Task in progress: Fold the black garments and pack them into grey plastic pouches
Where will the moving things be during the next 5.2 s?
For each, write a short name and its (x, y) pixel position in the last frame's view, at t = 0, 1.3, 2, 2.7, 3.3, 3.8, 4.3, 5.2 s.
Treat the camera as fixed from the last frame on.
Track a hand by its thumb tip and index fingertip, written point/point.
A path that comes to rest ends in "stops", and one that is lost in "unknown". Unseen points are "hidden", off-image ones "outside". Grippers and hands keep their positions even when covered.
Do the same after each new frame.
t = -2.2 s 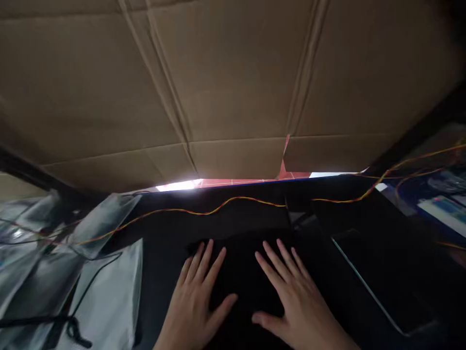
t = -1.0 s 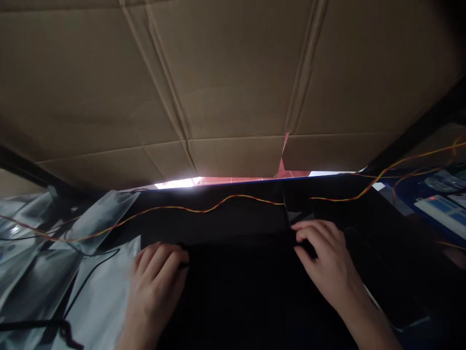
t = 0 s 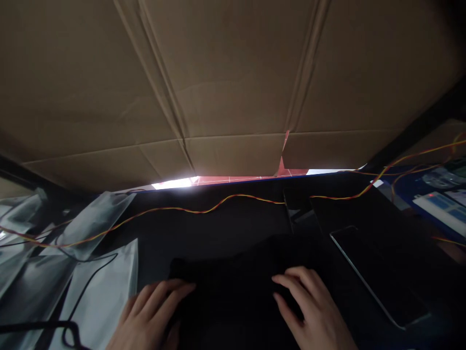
black garment: (234, 297) (247, 286) (248, 284) (249, 282) (232, 278) (230, 279) (234, 261) (233, 279)
right hand: (280, 294)/(271, 281) (306, 280)/(306, 277) (288, 273)/(287, 261) (289, 272)/(275, 258) (254, 278)/(240, 269) (242, 296)/(228, 275) (214, 301)/(207, 282) unknown

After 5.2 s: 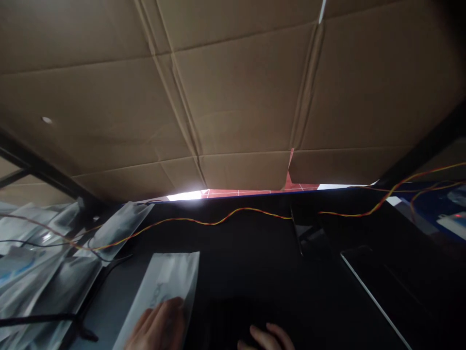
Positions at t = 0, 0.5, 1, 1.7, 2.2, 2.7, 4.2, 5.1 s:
black garment: (240, 292) (239, 304) (232, 340) hidden hidden hidden hidden hidden
grey plastic pouch with logo: hidden hidden (206, 299) (206, 303) (210, 302) (212, 303) (218, 296) (215, 302)

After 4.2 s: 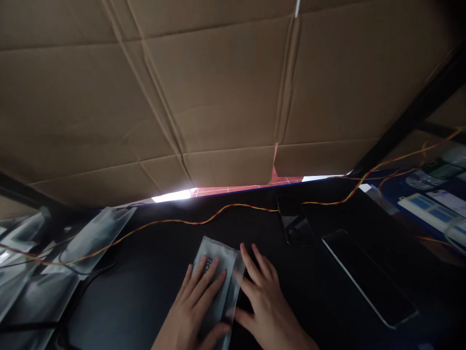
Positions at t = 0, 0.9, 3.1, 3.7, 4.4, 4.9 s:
grey plastic pouch with logo: (210, 294) (208, 300) (176, 282) (119, 292) stops
right hand: (242, 309)/(227, 270) (250, 313)/(236, 291) (272, 285)/(257, 261) (258, 289)/(251, 262) (260, 283)/(252, 258) (262, 284)/(254, 260)

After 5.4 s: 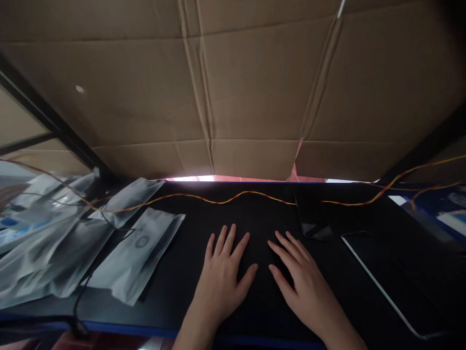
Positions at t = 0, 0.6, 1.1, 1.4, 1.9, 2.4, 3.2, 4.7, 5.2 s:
grey plastic pouch with logo: (137, 253) (139, 253) (220, 252) (220, 269) (228, 286) (221, 286) (212, 286) hidden (120, 270)
left hand: (249, 263)/(249, 234) (163, 242)/(154, 223) (225, 264)/(223, 237) (257, 271)/(250, 249) (251, 268)/(254, 242) (240, 253)/(247, 232) (227, 247)/(227, 231) unknown
right hand: (272, 265)/(266, 242) (272, 265)/(267, 243) (273, 265)/(267, 245) (275, 265)/(267, 245) (270, 246)/(267, 251) (259, 260)/(256, 242) (240, 268)/(246, 287) (281, 278)/(259, 268) (240, 279)/(233, 265)

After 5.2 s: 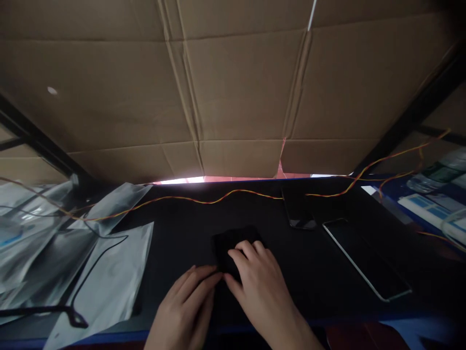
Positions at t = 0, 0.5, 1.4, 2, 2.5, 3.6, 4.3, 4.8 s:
black garment: (233, 253) (247, 267) (248, 268) (242, 273) (240, 281) (237, 280) stops
left hand: (206, 295)/(221, 278) (206, 296)/(228, 285) (187, 270)/(204, 260) (191, 245)/(197, 244) (194, 316)/(213, 266) outside/(204, 312) (213, 259)/(215, 232) (207, 224)/(203, 212)
right hand: (234, 272)/(226, 259) (290, 242)/(291, 239) (303, 235)/(290, 223) (275, 237)/(273, 240) (266, 322)/(253, 258) (277, 338)/(259, 303) (258, 263)/(251, 237) (280, 218)/(277, 223)

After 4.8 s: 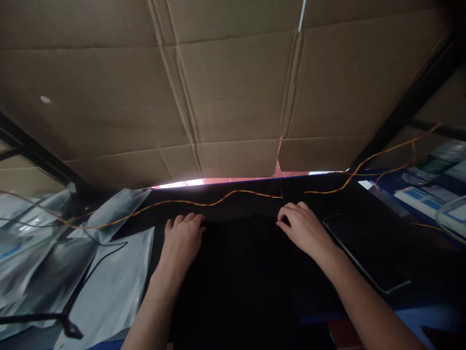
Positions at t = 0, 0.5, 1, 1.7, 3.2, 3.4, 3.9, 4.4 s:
black garment: (239, 282) (244, 284) (246, 278) (237, 275) (251, 269) (257, 267) (240, 267) (247, 268)
left hand: (208, 226)/(204, 215) (192, 283)/(203, 265) (168, 317)/(189, 295) (221, 280)/(227, 250) (225, 295)/(235, 262) (228, 304)/(233, 262) (216, 288)/(231, 266) (235, 277)/(239, 245)
right hand: (280, 217)/(278, 222) (304, 257)/(292, 254) (277, 290)/(272, 291) (250, 275)/(238, 251) (274, 255)/(281, 253) (284, 249)/(288, 252) (257, 266)/(241, 254) (245, 308)/(239, 263)

